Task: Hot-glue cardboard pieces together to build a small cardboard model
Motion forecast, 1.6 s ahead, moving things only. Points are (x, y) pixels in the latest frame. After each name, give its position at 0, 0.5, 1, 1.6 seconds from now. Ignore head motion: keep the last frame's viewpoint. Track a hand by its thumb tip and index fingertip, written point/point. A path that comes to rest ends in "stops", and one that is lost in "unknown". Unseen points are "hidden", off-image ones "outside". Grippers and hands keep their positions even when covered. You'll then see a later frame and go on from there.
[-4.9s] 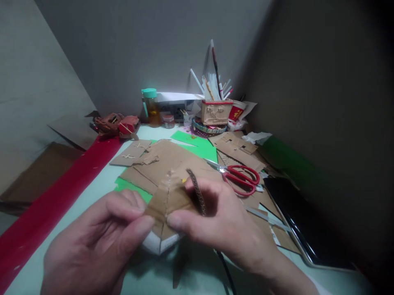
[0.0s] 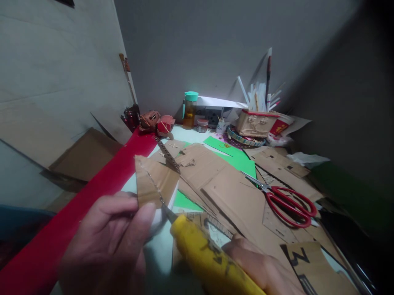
pointed cardboard model with white label: (155, 187) (155, 187) (158, 199) (191, 225)
yellow hot glue gun: hidden hidden (273, 212) (254, 208)
left hand: (143, 207)/(140, 206) (142, 202)/(140, 205) (142, 186)/(133, 190) (177, 199)/(166, 196)

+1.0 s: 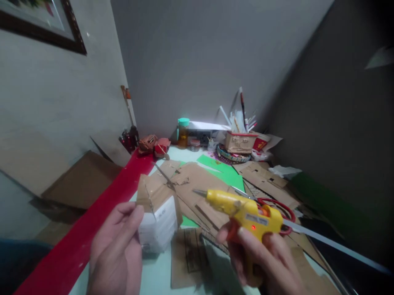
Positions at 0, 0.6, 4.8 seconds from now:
pointed cardboard model with white label: (158, 213) (183, 230) hidden
left hand: (145, 203)/(137, 207) (171, 209)/(164, 209) unknown
right hand: (238, 220)/(222, 236) (235, 214)/(233, 240) unknown

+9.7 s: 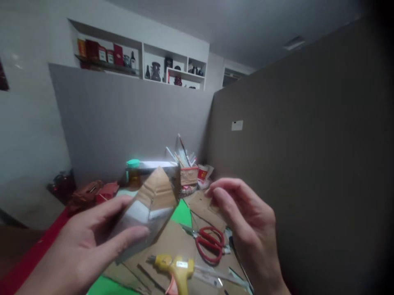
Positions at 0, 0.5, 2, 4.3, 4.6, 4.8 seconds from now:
pointed cardboard model with white label: (150, 211) (131, 204) (25, 198) hidden (138, 205) (133, 207)
left hand: (142, 222)/(132, 201) (136, 208)/(131, 198) (35, 203)/(28, 189) unknown
right hand: (217, 188)/(213, 192) (188, 205)/(190, 233) (120, 238)/(125, 230) (169, 226)/(159, 248) (171, 235)/(162, 269) (189, 222)/(185, 255)

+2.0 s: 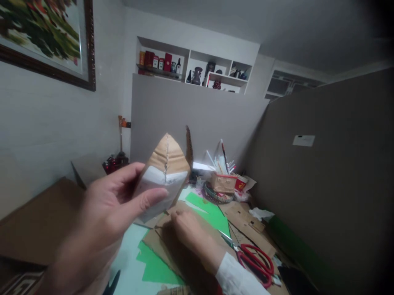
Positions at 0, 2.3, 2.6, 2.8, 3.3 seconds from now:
pointed cardboard model with white label: (163, 179) hidden (226, 206) (228, 207) (255, 223)
right hand: (168, 225)/(170, 219) (272, 238)/(272, 257) (282, 248)/(288, 281) (303, 242)/(312, 278) (299, 224)/(277, 217)

